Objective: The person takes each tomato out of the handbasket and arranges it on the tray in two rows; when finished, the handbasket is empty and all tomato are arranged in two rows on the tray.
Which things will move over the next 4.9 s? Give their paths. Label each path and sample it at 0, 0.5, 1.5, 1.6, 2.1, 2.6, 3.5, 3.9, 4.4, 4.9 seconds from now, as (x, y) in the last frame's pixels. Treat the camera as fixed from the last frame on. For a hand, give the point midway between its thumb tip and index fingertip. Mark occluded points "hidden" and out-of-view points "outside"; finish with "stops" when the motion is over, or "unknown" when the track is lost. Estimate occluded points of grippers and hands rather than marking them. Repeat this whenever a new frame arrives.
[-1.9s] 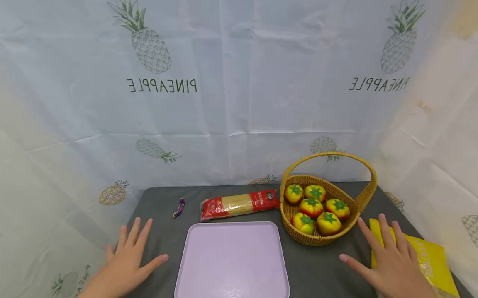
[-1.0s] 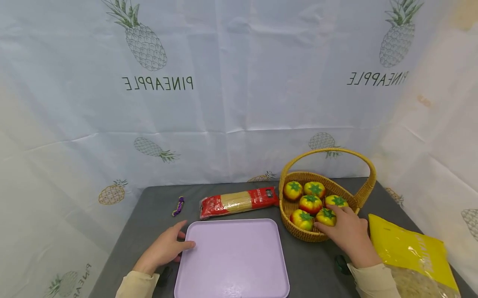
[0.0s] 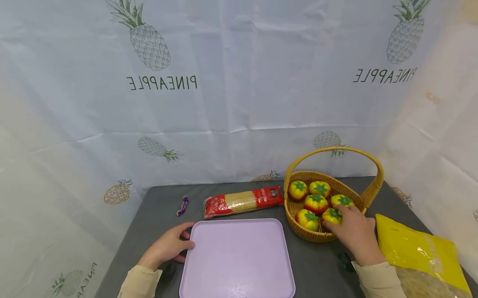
yellow-red tomato: (332, 217) (333, 215) (249, 214) (240, 217) (213, 229) (210, 233) (208, 237) stops
right hand: (332, 216) (331, 215) (245, 216) (235, 219) (207, 231) (202, 237) (201, 238) (201, 236) (210, 227) (295, 208)

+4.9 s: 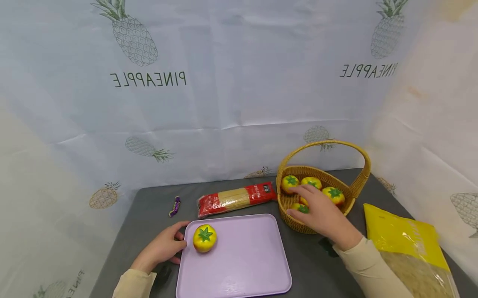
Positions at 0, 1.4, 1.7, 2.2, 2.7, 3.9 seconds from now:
yellow-red tomato: (334, 196) (330, 195) (330, 195) (330, 195) (330, 194) (256, 218)
right hand: (289, 203) (328, 196) (329, 197) (331, 197) (332, 196) (256, 223)

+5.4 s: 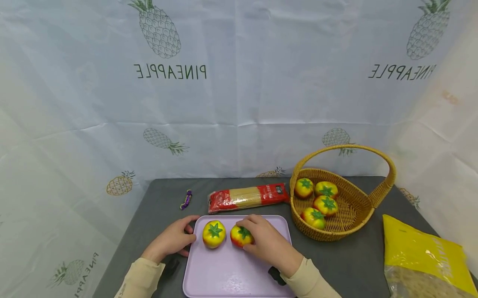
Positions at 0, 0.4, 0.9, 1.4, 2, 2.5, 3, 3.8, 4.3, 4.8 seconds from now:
yellow-red tomato: (326, 206) (326, 206) (326, 206) (326, 206) (326, 206) (326, 206) (326, 204) (329, 205) (329, 202) (301, 206)
right hand: (238, 239) (238, 239) (239, 236) (241, 233) (285, 214) (331, 207) (326, 207) (327, 207) (326, 204) (298, 209)

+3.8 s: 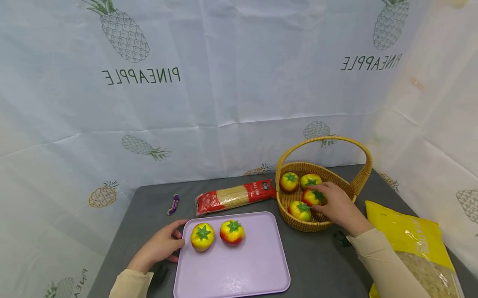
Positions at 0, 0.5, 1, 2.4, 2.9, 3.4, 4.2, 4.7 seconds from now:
yellow-red tomato: (314, 198) (313, 195) (286, 202) (260, 232) stops
right hand: (312, 200) (310, 197) (282, 205) (255, 237) (254, 236) (254, 235) (254, 235) (261, 225)

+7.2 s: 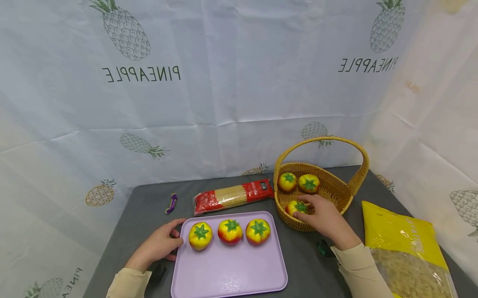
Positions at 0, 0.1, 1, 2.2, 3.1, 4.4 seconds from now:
yellow-red tomato: (296, 209) (296, 209) (298, 208) (233, 223) (199, 267) (197, 270)

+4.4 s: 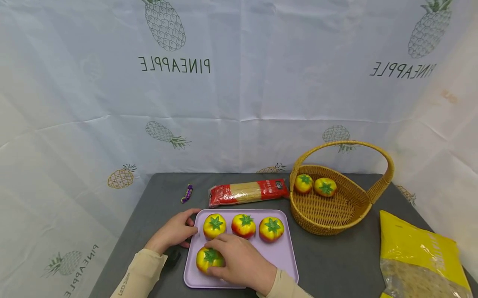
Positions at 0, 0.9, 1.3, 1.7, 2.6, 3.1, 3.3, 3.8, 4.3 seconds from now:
right hand: (203, 264) (206, 259) (226, 242) (293, 205) (326, 184) (324, 187) (325, 187) (325, 188) (322, 193)

